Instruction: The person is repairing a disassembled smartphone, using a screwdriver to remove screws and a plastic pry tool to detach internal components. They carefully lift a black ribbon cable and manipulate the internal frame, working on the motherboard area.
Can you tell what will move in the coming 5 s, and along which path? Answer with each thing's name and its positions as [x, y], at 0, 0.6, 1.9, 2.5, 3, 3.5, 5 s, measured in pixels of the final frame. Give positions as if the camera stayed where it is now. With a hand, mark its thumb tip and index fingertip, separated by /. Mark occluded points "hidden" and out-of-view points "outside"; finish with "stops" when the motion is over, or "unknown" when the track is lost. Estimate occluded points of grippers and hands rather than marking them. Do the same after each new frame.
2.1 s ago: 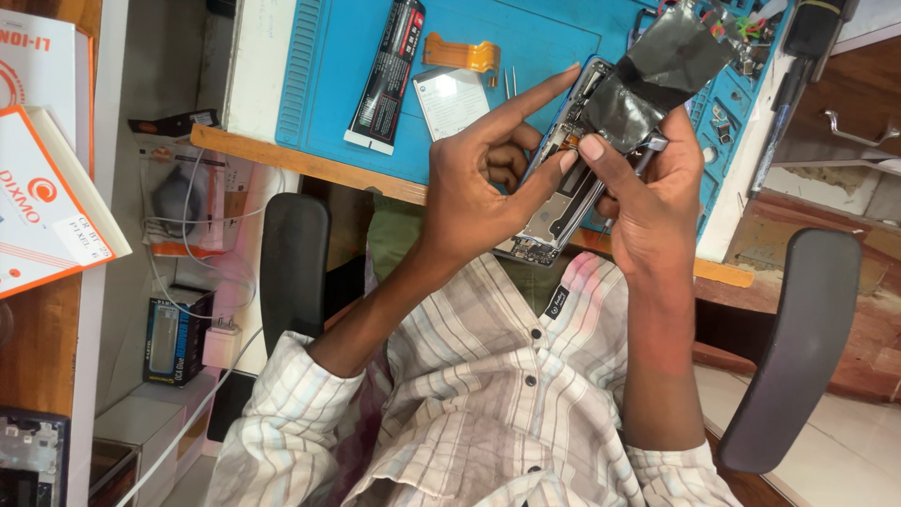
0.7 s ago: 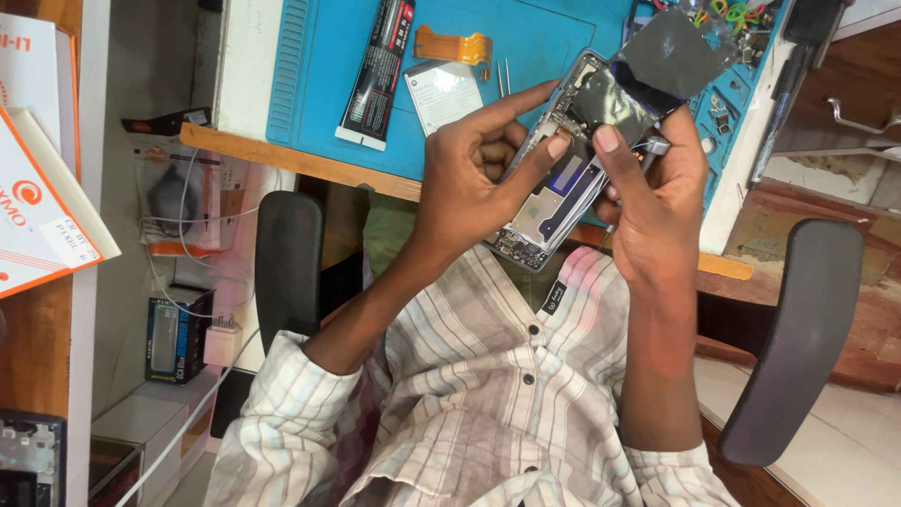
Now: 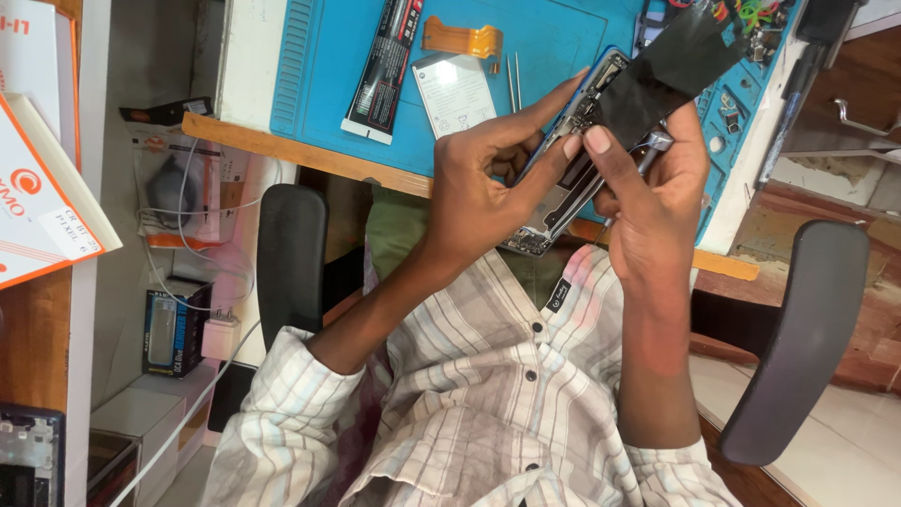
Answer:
disassembled blue smartphone with black flap: [577, 155] [588, 150] [590, 148] [598, 148] [598, 151] [587, 183] [575, 190]
silver precision screwdriver: [652, 149] [652, 150] [640, 146] [643, 148] [659, 150] [670, 179] [712, 241]
left hand: [572, 144]/[573, 71] [576, 144]/[580, 77] [569, 154]/[576, 95] [574, 160]/[595, 108] [578, 161]/[576, 84] [588, 160]/[576, 91] [589, 165]/[599, 140]
right hand: [597, 135]/[627, 86] [597, 132]/[641, 83] [594, 141]/[636, 68] [598, 159]/[641, 73] [617, 141]/[635, 88] [625, 163]/[629, 122] [619, 217]/[693, 150]

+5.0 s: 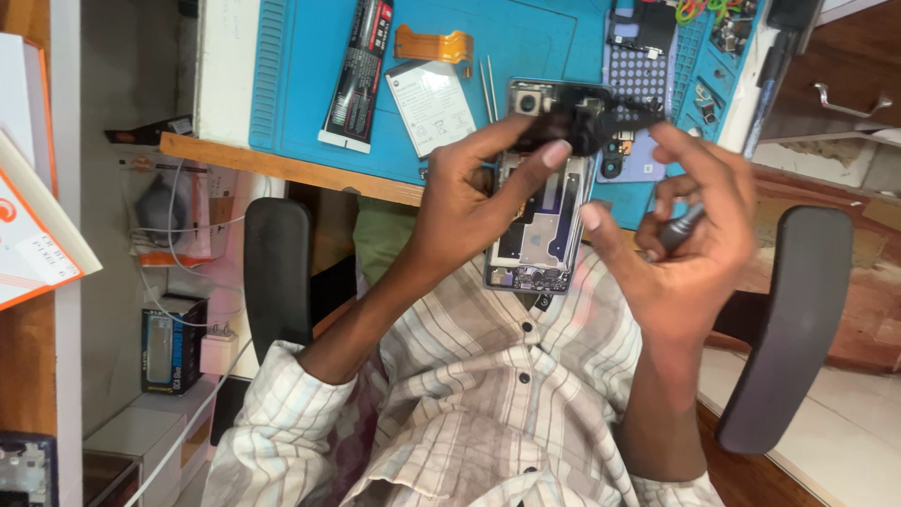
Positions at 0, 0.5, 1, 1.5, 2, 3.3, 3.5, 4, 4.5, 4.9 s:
disassembled blue smartphone with black flap: [545, 187] [534, 185] [541, 183] [524, 176] [504, 144] [512, 170] [527, 175] [544, 188] stops
silver precision screwdriver: [677, 230] [625, 245] [611, 218] [628, 227] [612, 207] [587, 226] [584, 210] [600, 188] [596, 185] [592, 183]
left hand: [555, 162]/[565, 136] [547, 144]/[544, 120] [552, 157]/[555, 126] [536, 129]/[530, 113] [506, 103]/[500, 70] [521, 142]/[527, 92] [538, 159]/[552, 103] [553, 180]/[573, 130] [550, 180]/[570, 139] [552, 180]/[564, 138]
right hand: [586, 212]/[653, 141] [569, 223]/[584, 171] [577, 195]/[585, 175] [582, 211]/[581, 177] [564, 193]/[563, 163] [556, 217]/[555, 188] [565, 201]/[569, 192] [580, 172]/[588, 177] [570, 164]/[581, 166] [566, 167]/[575, 171]

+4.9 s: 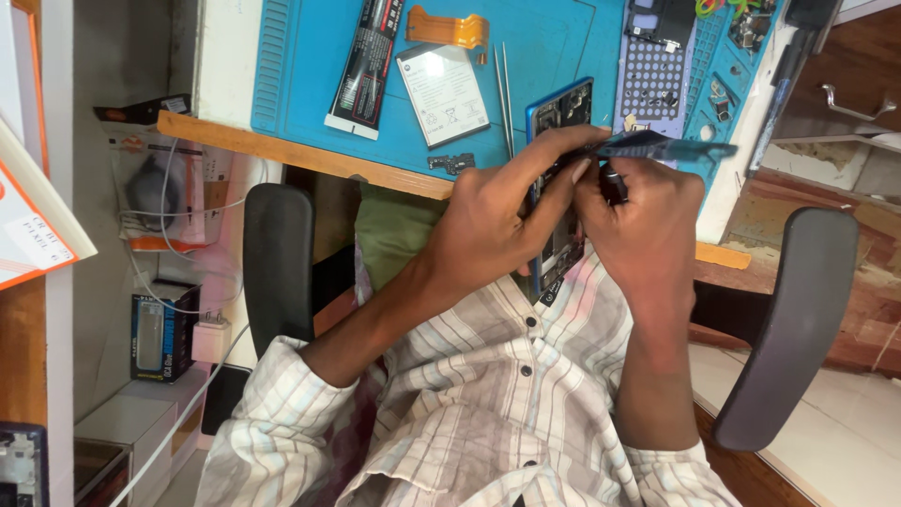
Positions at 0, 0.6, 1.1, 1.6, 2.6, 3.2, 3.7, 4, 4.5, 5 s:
disassembled blue smartphone with black flap: [560, 189] [547, 176] [550, 182] [550, 181] [392, 85] [383, 73] [420, 93] [494, 133] [514, 149] [518, 152]
silver precision screwdriver: [614, 180] [599, 172] [599, 168] [589, 137] [566, 72] [544, 96] stops
thin black plastic strip: hidden hidden hidden hidden hidden hidden [535, 222] [538, 172] [535, 136] [540, 139]
left hand: [573, 175]/[587, 132] [559, 159]/[575, 118] [559, 170]/[582, 123] [558, 150]/[573, 96] [285, 49]/[368, 23] [284, 40]/[412, 13] [364, 65]/[421, 11] [476, 112]/[480, 54] [507, 124]/[502, 49] [509, 139]/[511, 64]
right hand: [584, 162]/[592, 167] [578, 149]/[583, 144] [575, 148]/[578, 168] [591, 143]/[574, 168] [555, 53]/[566, 16] [463, 240]/[452, 216] [558, 217]/[553, 204] [541, 153]/[554, 110] [544, 139]/[546, 122] [547, 135]/[551, 123]

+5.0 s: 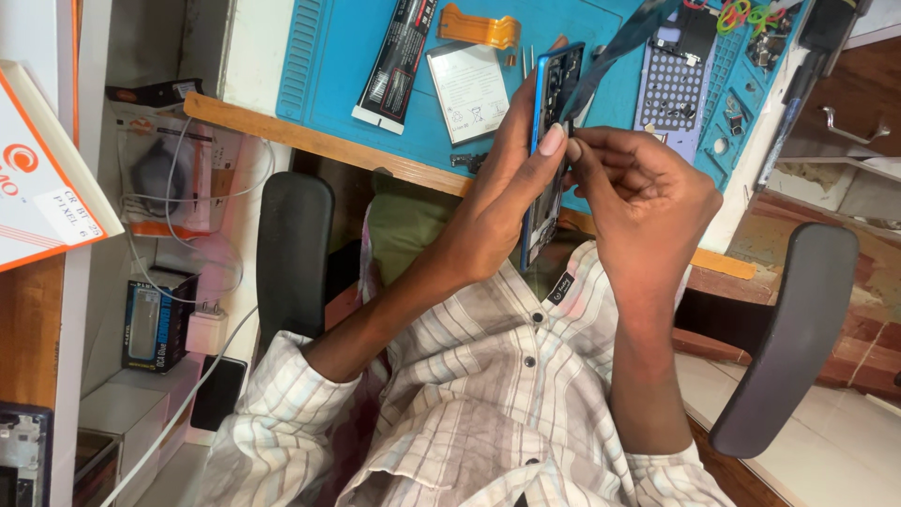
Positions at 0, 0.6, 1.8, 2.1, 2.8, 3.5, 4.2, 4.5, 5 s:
disassembled blue smartphone with black flap: [550, 155] [549, 160] [536, 144] stops
thin black plastic strip: [570, 144] hidden [551, 185] [550, 185] [552, 164] [558, 153] [615, 153] [592, 179] [590, 164]
left hand: [549, 141]/[547, 68] [554, 133]/[545, 58] [520, 119]/[533, 61] [523, 121]/[526, 53] [528, 121]/[525, 56] [534, 121]/[527, 56] [530, 120]/[526, 55] [525, 118]/[520, 55] [519, 123]/[520, 54]
right hand: [578, 140]/[582, 129] [577, 145]/[579, 131] [559, 203]/[568, 174] [556, 206]/[562, 182] [555, 190]/[563, 162] [565, 161]/[571, 151] [615, 150]/[631, 129] [587, 197]/[636, 130] [548, 209]/[565, 186]

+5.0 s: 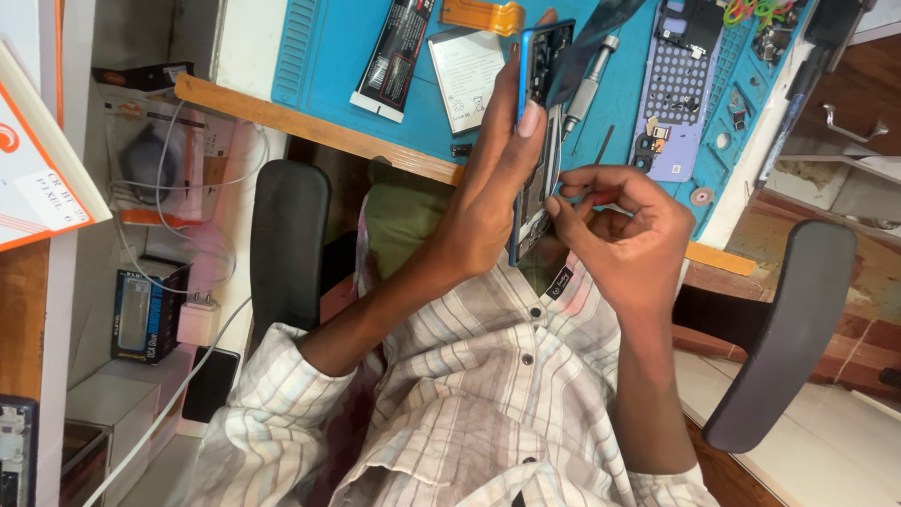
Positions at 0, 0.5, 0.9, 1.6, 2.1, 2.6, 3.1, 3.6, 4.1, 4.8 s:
disassembled blue smartphone with black flap: [539, 141] [547, 158] [544, 154] [551, 170] [541, 184] [523, 146] [546, 147] stops
thin black plastic strip: [597, 159] [619, 127] [607, 128] hidden hidden [590, 173] [589, 167] [559, 159] [560, 160] hidden
left hand: [529, 114]/[530, 43] [537, 129]/[546, 58] [539, 134]/[538, 49] [559, 167]/[545, 66] [539, 152]/[535, 76] [515, 94]/[518, 19] [542, 104]/[545, 22] [544, 117]/[547, 33] [552, 108]/[551, 27] [551, 112]/[548, 31]
right hand: [553, 204]/[571, 180] [562, 175]/[597, 143] [563, 218]/[582, 142] [551, 183]/[595, 134] [552, 139]/[585, 88] [585, 191]/[590, 144] [586, 178]/[576, 170] [567, 173]/[568, 168] [566, 168]/[568, 165] [566, 163]/[571, 160]

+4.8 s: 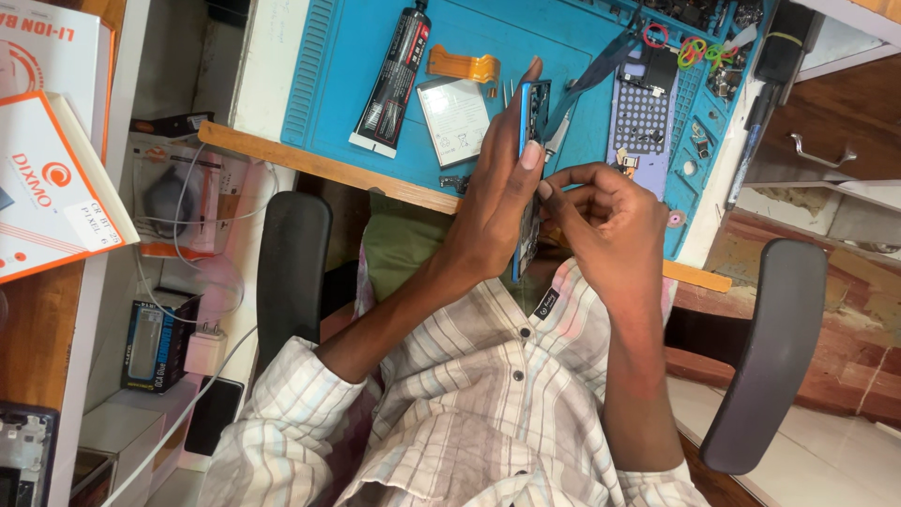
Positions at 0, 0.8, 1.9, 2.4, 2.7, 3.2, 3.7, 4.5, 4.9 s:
right hand: [546, 188]/[552, 186] [546, 190]/[548, 181] [548, 191]/[551, 182] [549, 189]/[551, 177] [548, 185]/[553, 173] [544, 186]/[551, 176] [561, 184]/[552, 175] [544, 200]/[548, 174] [562, 198]/[557, 180]

